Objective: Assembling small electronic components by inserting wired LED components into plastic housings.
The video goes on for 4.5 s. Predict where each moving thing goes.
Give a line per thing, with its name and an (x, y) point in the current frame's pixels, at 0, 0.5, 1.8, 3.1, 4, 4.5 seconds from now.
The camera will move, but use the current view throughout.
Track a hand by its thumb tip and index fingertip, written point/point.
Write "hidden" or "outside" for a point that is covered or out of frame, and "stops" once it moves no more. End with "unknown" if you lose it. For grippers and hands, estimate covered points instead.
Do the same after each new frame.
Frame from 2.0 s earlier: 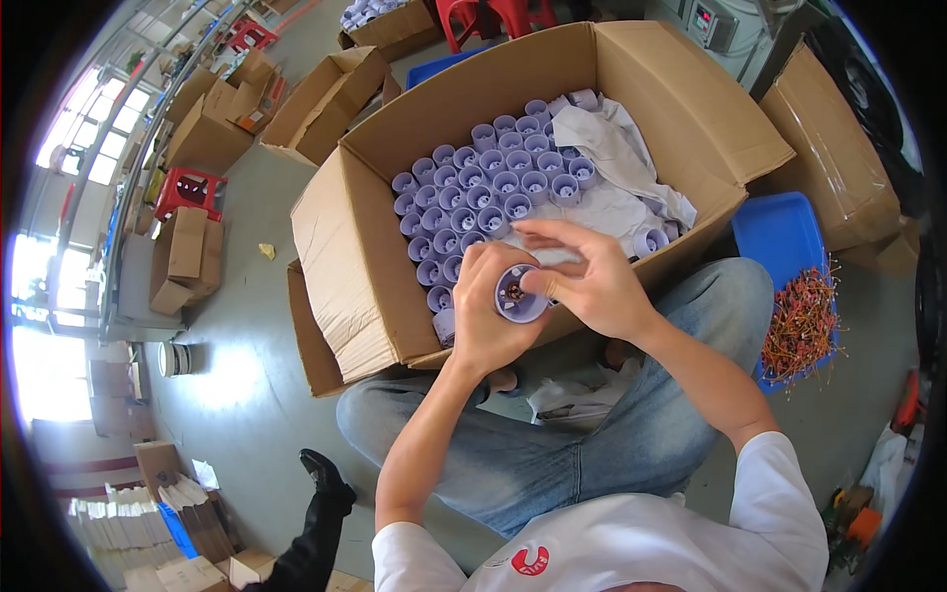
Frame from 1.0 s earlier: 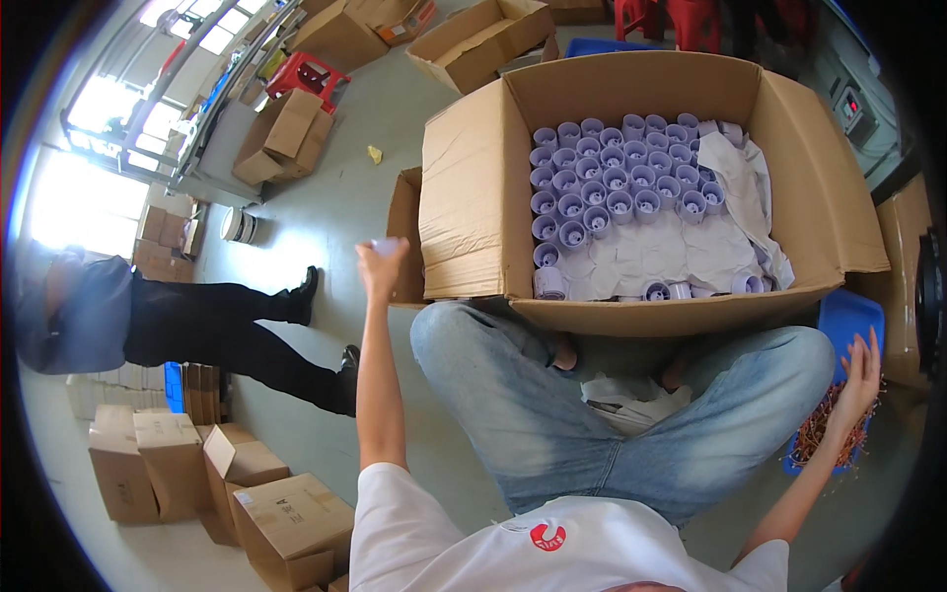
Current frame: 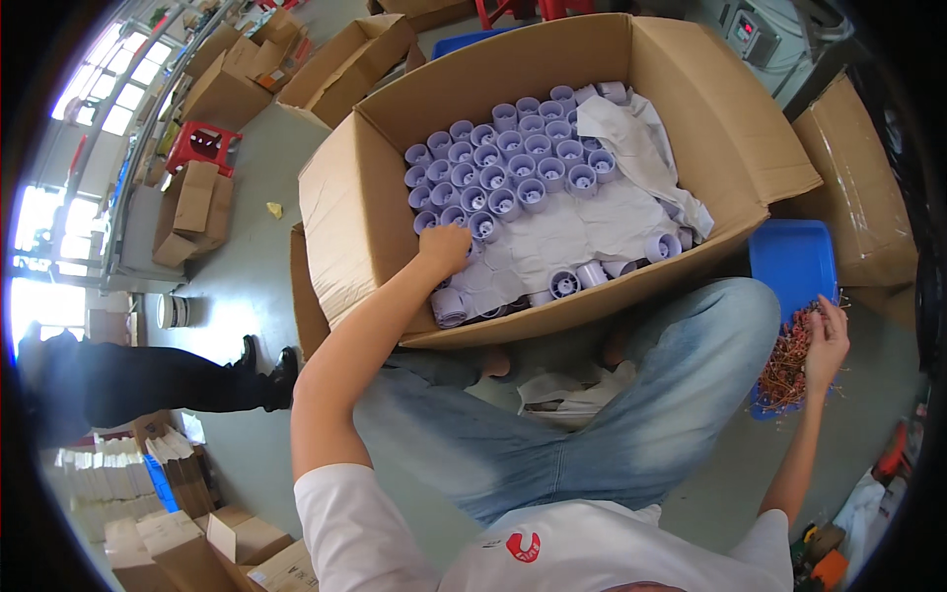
lavender plastic housing: (468, 249) (485, 239) (507, 264) (541, 287) (543, 298) (540, 300)
wired LED component: hidden (826, 286) (587, 227) (536, 281) hidden hidden
left hand: (463, 257)/(460, 245) (484, 241)/(478, 234) (539, 274)/(508, 235) (554, 297)/(549, 257) (552, 305)/(550, 271) (542, 303)/(546, 271)
right hand: (818, 316)/(821, 299) (844, 270)/(852, 246) (612, 222)/(605, 198) (546, 296)/(536, 276) (550, 296)/(532, 288) (543, 301)/(527, 289)

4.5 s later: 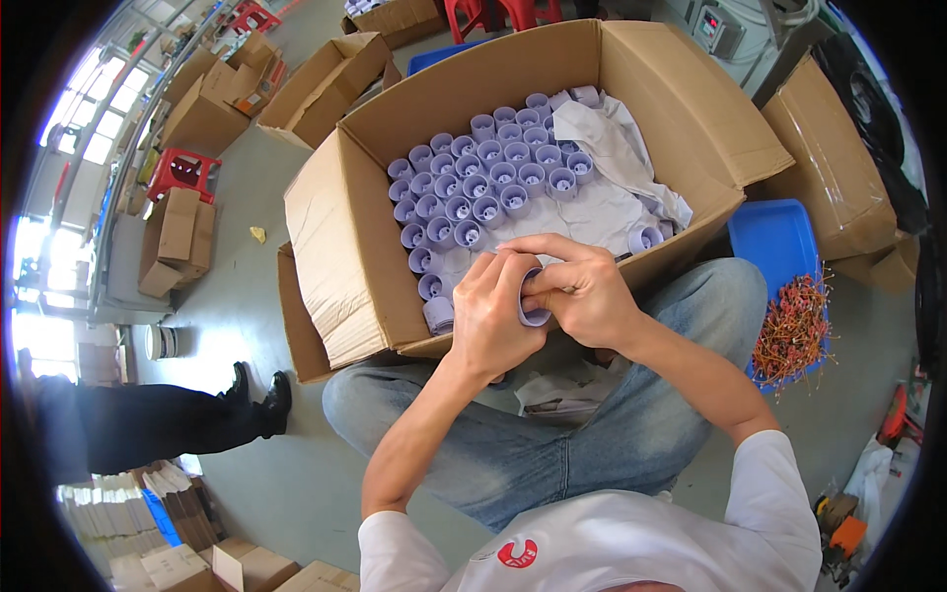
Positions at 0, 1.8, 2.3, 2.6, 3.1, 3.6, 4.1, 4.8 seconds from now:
lavender plastic housing: (533, 297) (251, 335) hidden hidden hidden hidden hidden hidden
lavender plastic housing: (468, 234) (468, 234) (468, 234) (468, 234) (475, 233) (481, 233) (500, 219) (508, 258)
wired LED component: hidden hidden hidden hidden hidden hidden (815, 271) (527, 218)
left hand: (535, 301)/(536, 268) (273, 321)/(249, 330) (318, 362)/(311, 353) (255, 323)/(250, 320) (475, 242)/(471, 238) (476, 234)/(470, 227) (476, 199)/(493, 179) (552, 292)/(526, 215)
right hand: (536, 297)/(520, 287) (784, 232)/(782, 212) (777, 306)/(774, 290) (782, 312)/(777, 295) (774, 324)/(770, 312) (815, 304)/(820, 284) (825, 272)/(822, 247) (546, 228)/(530, 213)

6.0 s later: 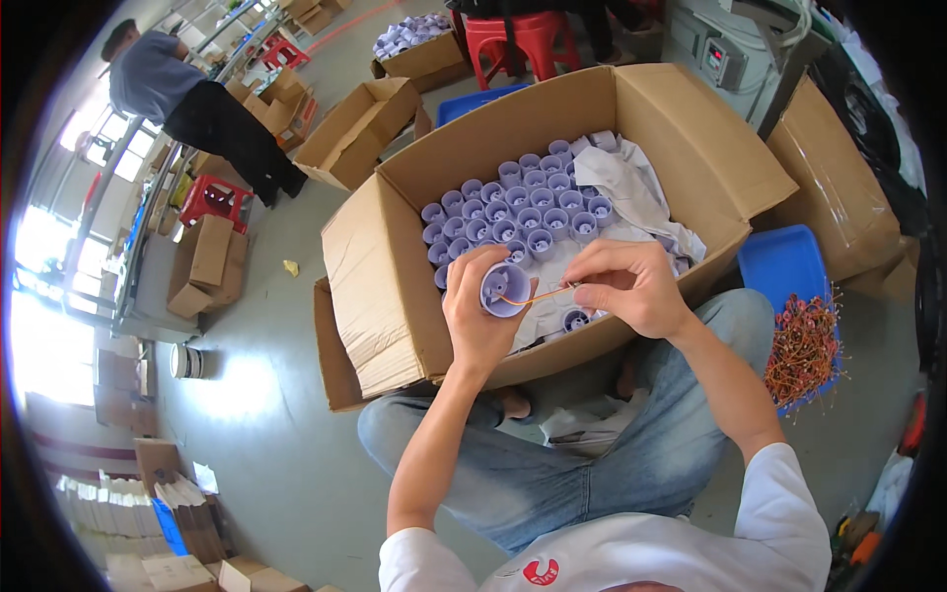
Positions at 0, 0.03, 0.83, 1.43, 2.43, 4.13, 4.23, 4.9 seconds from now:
lavender plastic housing: (505, 290) (505, 290) (538, 302) (553, 312) (544, 306) hidden (337, 349) hidden
wired LED component: (559, 289) (560, 288) (556, 288) (547, 312) hidden hidden hidden hidden
left hand: (535, 284)/(509, 253) (536, 284)/(510, 253) (546, 304)/(539, 270) (563, 318)/(558, 286) (561, 310)/(551, 278) (332, 308)/(309, 324) (372, 320)/(343, 326) (342, 369)/(336, 365)
right hand: (580, 297)/(571, 282) (579, 296)/(570, 282) (562, 303)/(557, 281) (559, 324)/(550, 305) (551, 311)/(540, 298) (530, 441)/(535, 414) (569, 453)/(568, 431) (699, 356)/(681, 347)

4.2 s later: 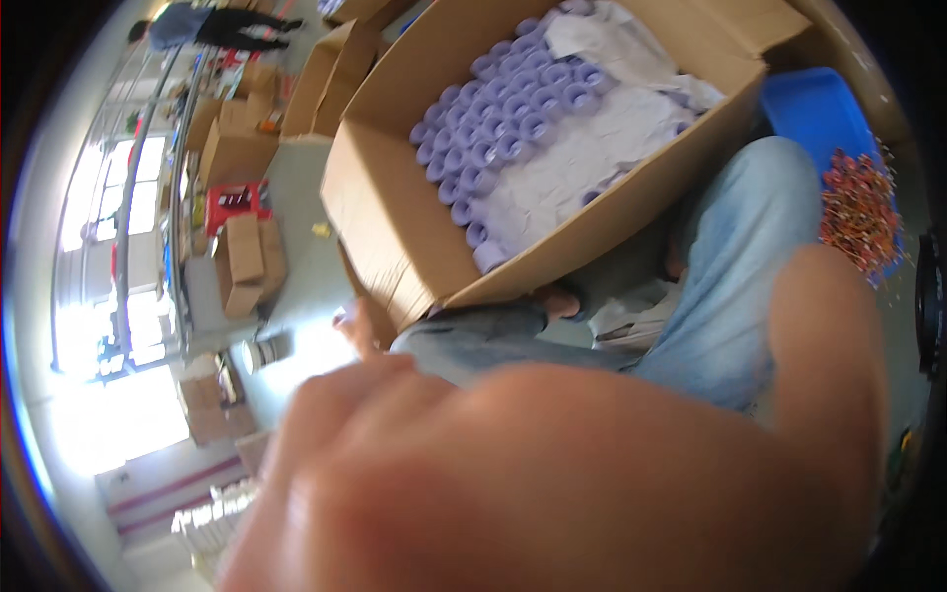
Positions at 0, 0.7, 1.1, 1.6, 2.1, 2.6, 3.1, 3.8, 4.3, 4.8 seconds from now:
lavender plastic housing: (476, 234) (476, 234) (471, 220) (462, 198) (448, 166) (439, 203) (448, 202) (442, 205) (456, 207) (506, 215)
wired LED component: hidden hidden hidden hidden hidden (487, 160) (515, 111) (512, 170) (507, 180) hidden
left hand: (372, 271)/(350, 286) (375, 322)/(368, 319) (458, 217)/(439, 212) (470, 239)/(461, 227) (436, 157)/(439, 141) (495, 200)/(487, 149) (506, 192)/(459, 159) (501, 178)/(450, 163) (503, 187)/(457, 167) (538, 210)/(519, 175)
right hand: (504, 421)/(502, 391) (718, 241)/(694, 230) (837, 149)/(829, 133) (827, 152)/(825, 149) unknown

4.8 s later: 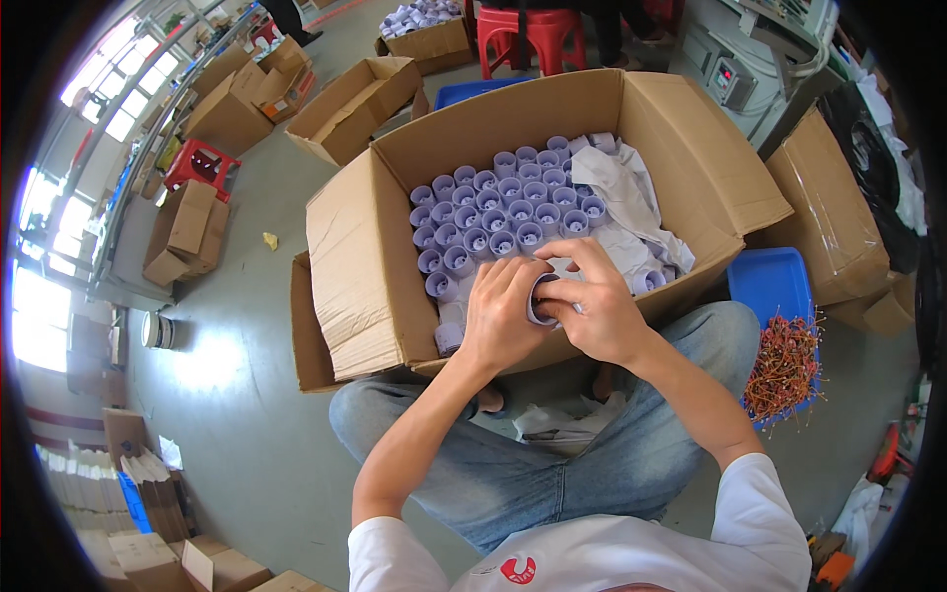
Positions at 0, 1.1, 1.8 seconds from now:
lavender plastic housing: (543, 299) (519, 306) (537, 306)
left hand: (545, 304)/(550, 270) (522, 305)/(526, 276) (527, 312)/(538, 274)
right hand: (551, 304)/(541, 290) (520, 319)/(520, 315) (544, 304)/(534, 295)

